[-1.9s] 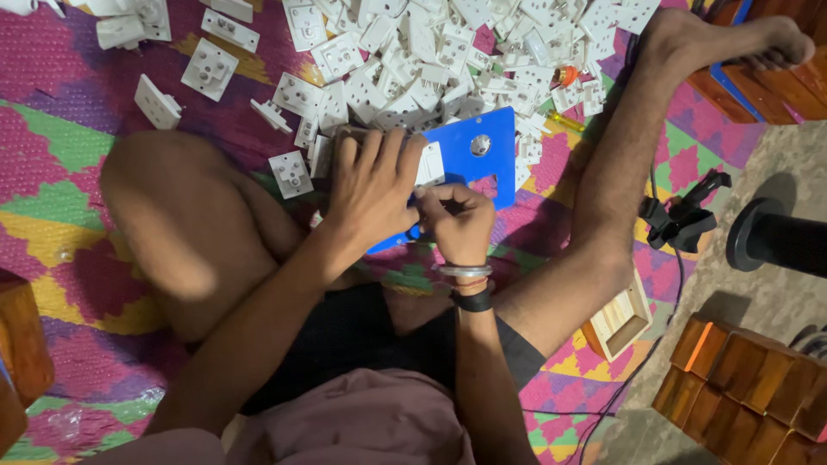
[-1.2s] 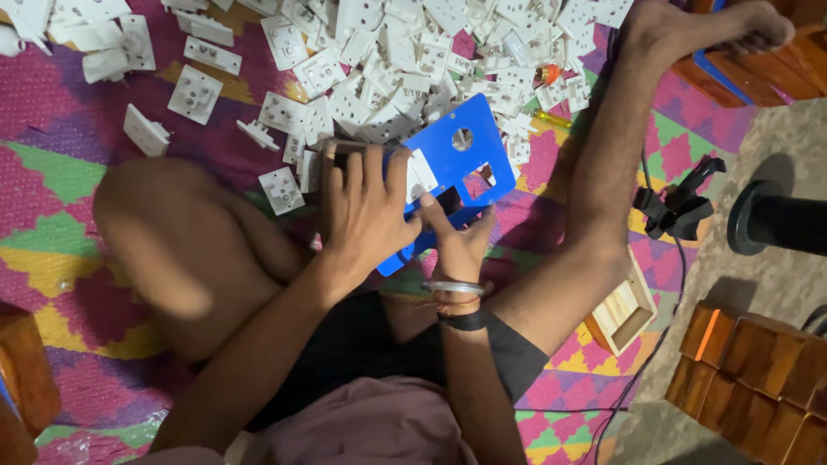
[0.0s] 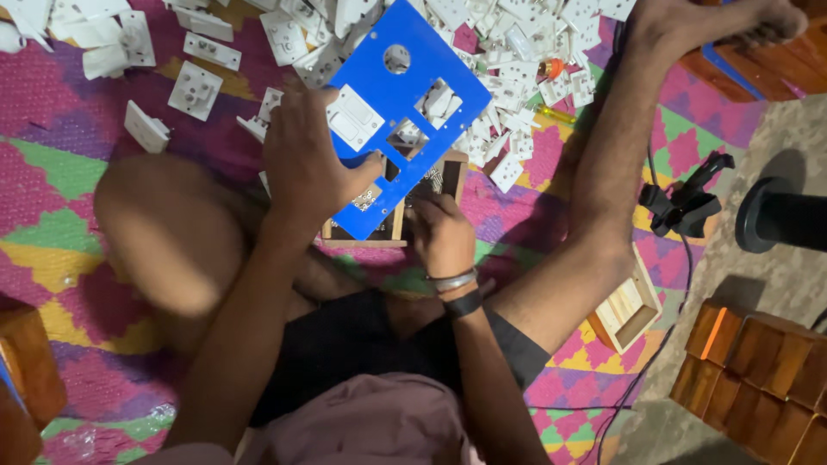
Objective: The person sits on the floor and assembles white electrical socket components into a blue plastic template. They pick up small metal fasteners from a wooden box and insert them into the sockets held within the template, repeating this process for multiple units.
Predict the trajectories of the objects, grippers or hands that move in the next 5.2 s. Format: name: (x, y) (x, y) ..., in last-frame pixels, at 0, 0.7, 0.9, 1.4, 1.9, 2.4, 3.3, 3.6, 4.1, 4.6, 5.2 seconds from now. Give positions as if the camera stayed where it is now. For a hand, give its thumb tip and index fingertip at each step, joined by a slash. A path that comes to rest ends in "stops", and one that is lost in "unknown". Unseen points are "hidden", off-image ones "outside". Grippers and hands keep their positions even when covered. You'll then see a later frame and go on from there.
blue plastic switchboard panel: (392, 119) (393, 139) (402, 163) (422, 214) (418, 214) (379, 118) (395, 163) (393, 169) (402, 190) (409, 174) (417, 177)
small metal screw: hidden hidden hidden hidden hidden hidden (444, 214) (434, 213) (401, 167) hidden hidden
left hand: (373, 153)/(330, 92) (378, 169)/(355, 108) (389, 187)/(379, 129) (407, 231)/(413, 171) (410, 231)/(416, 164) (366, 150)/(319, 66) (383, 188)/(375, 114) (383, 191)/(380, 116) (389, 206)/(398, 125) (394, 201)/(385, 121) (367, 157)/(372, 139)
right hand: (410, 212)/(415, 205) (416, 219)/(411, 209) (442, 227)/(445, 215) (433, 189)/(434, 182) (433, 185)/(448, 187) (404, 217)/(402, 194) (460, 224)/(448, 205) (447, 219)/(432, 200) (404, 172)/(404, 164) (459, 183)/(471, 196) (453, 203)/(447, 201)

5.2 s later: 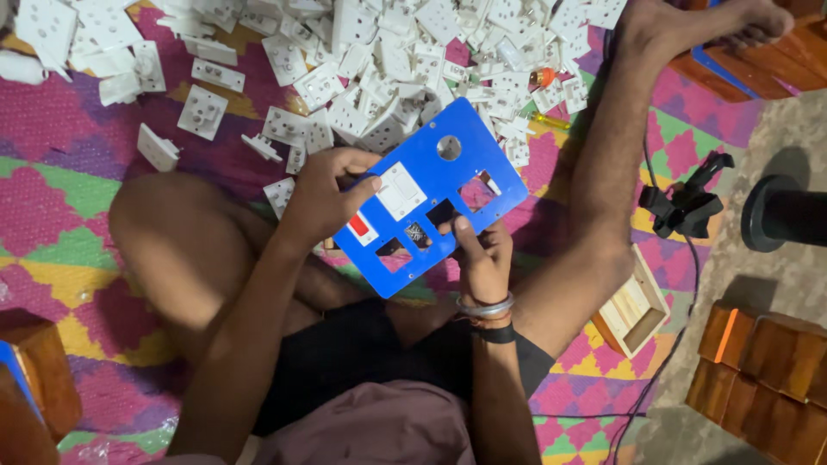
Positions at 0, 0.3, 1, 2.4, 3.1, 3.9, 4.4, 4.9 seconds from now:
blue plastic switchboard panel: (424, 198) (444, 192) (381, 130) (363, 116) (368, 116) (359, 112) stops
left hand: (375, 181)/(380, 164) (411, 223)/(418, 173) (384, 187)/(396, 158) (334, 173)/(381, 161) (338, 172)/(370, 166) (325, 174)/(369, 160) (320, 166)/(376, 156) (343, 179)/(365, 154)
right hand: (460, 221)/(455, 218) (485, 209)/(476, 207) (479, 189)/(466, 183) (429, 151)/(417, 150) (418, 149)/(416, 147) (445, 155)/(430, 139) (433, 178)/(423, 160) (368, 238)/(370, 243)

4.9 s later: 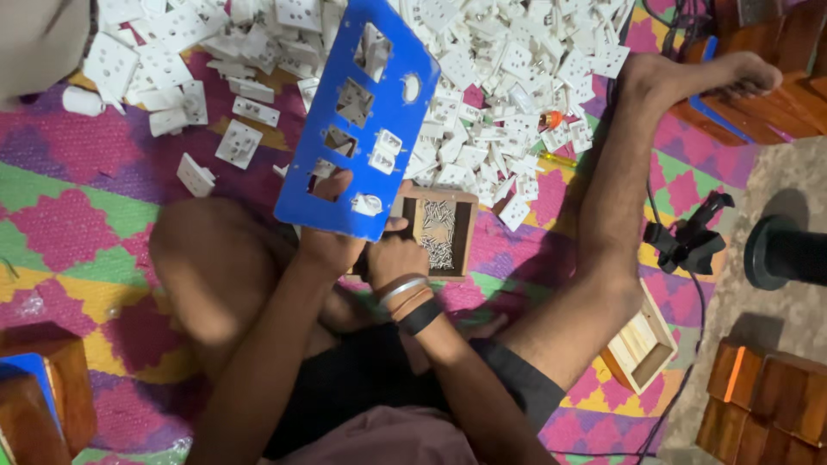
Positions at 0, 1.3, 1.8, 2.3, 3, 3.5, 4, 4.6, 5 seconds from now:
blue plastic switchboard panel: (360, 121) (370, 130) (376, 132) (355, 123) (355, 119) (363, 126) (372, 129) (390, 144) (402, 150)
left hand: (349, 185)/(370, 162) (352, 182)/(379, 169) (352, 183)/(382, 174) (330, 173)/(369, 164) (331, 168)/(368, 167) (340, 182)/(368, 169) (350, 188)/(372, 179) (372, 193)/(389, 176) (383, 203)/(401, 178)
right hand: (378, 248)/(381, 254) (412, 178)/(414, 179) (420, 172)/(419, 199) (432, 203)/(430, 170) (433, 210)/(400, 202) (379, 255)/(383, 258) (376, 262)/(385, 242) (446, 201)/(439, 194) (439, 172)/(436, 167)

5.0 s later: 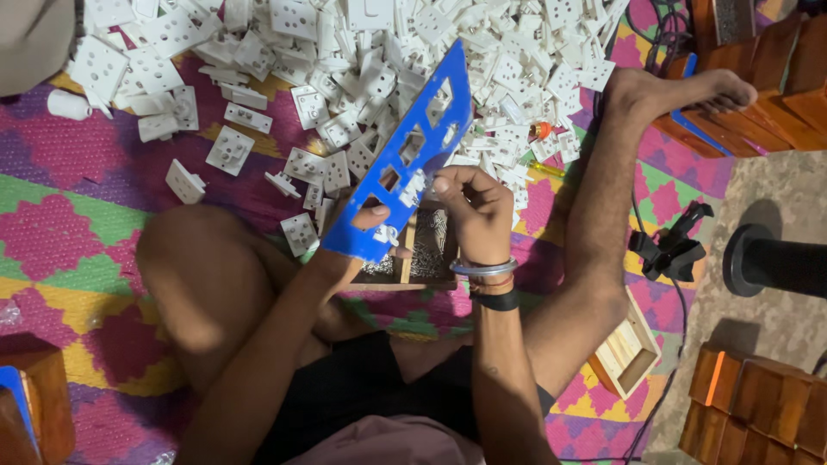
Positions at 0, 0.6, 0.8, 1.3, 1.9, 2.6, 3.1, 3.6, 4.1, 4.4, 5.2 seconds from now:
blue plastic switchboard panel: (403, 159) (406, 163) (406, 161) (410, 161) (416, 166) (406, 163) (406, 164) (410, 169) (413, 171) (415, 168) (362, 134)
left hand: (384, 211)/(400, 187) (389, 214)/(406, 190) (387, 215)/(403, 186) (387, 217)/(404, 193) (397, 217)/(408, 207) (388, 215)/(407, 184) (386, 217)/(404, 200) (387, 219)/(405, 193) (391, 218)/(405, 210) (391, 220)/(405, 209) (353, 206)/(356, 184)
right hand: (439, 181)/(436, 177) (431, 182)/(428, 178) (427, 180)/(428, 179) (423, 184)/(429, 179) (427, 183)/(428, 185) (431, 186)/(429, 186) (428, 189)/(430, 187) (437, 177)/(439, 179) (432, 169)/(435, 182) (433, 177)/(442, 186) (399, 218)/(403, 218)

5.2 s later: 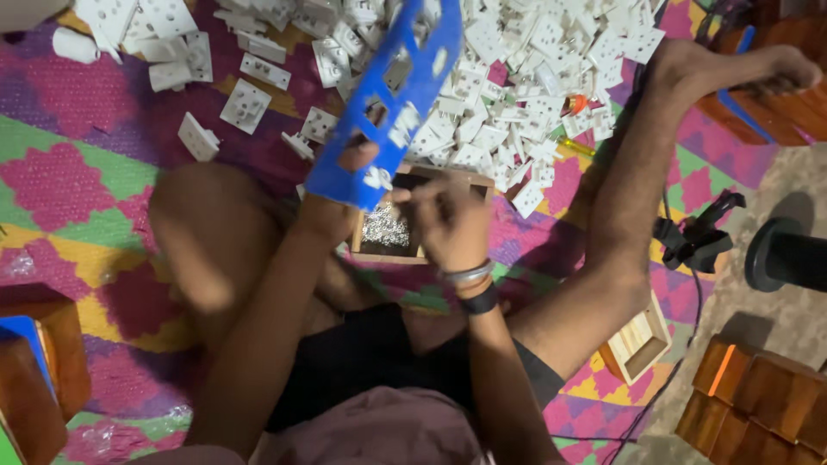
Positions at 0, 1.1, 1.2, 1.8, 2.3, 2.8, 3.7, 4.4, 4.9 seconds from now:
blue plastic switchboard panel: (389, 101) (422, 120) (423, 125) (427, 125) (432, 129) (440, 134) (450, 148) (400, 135) (396, 128)
left hand: (373, 177)/(379, 155) (394, 178)/(401, 158) (401, 177)/(402, 167) (400, 184)/(403, 169) (408, 181)/(405, 174) (410, 189)/(411, 180) (417, 196)/(417, 188) (282, 103)/(323, 81) (274, 98)/(326, 95)
right hand: (419, 193)/(423, 194) (443, 177)/(447, 164) (435, 175)/(437, 164) (430, 172)/(435, 165) (442, 155)/(452, 159) (433, 164)/(440, 166) (453, 168)/(475, 166) (494, 181)/(467, 164) (515, 76)/(527, 55)

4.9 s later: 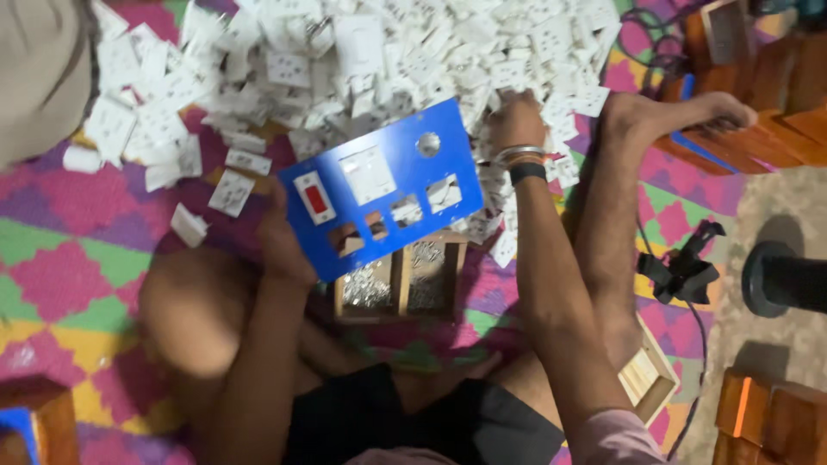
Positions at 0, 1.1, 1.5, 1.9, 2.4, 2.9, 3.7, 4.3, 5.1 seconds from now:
blue plastic switchboard panel: (381, 187) (429, 210) (432, 211) (430, 209) (407, 185) (406, 190) (422, 198) (430, 201) (421, 198)
white five-pin socket: hidden (396, 253) (399, 254) (399, 255) (384, 238) (383, 239) (396, 243) (403, 246) (392, 245)
left hand: (267, 177)/(315, 166) (341, 189)/(382, 184) (344, 193)/(385, 186) (346, 195)/(386, 186) (309, 183)/(356, 166) (309, 185)/(357, 165) (332, 186)/(376, 172) (341, 194)/(386, 184) (325, 189)/(367, 173)
right hand: (494, 121)/(503, 100) (403, 281)/(396, 272) (392, 270)/(404, 255) (385, 270)/(408, 250) (437, 278)/(445, 272) (427, 278)/(430, 271) (427, 276)/(421, 265) (418, 268)/(413, 262) (429, 280)/(428, 271)

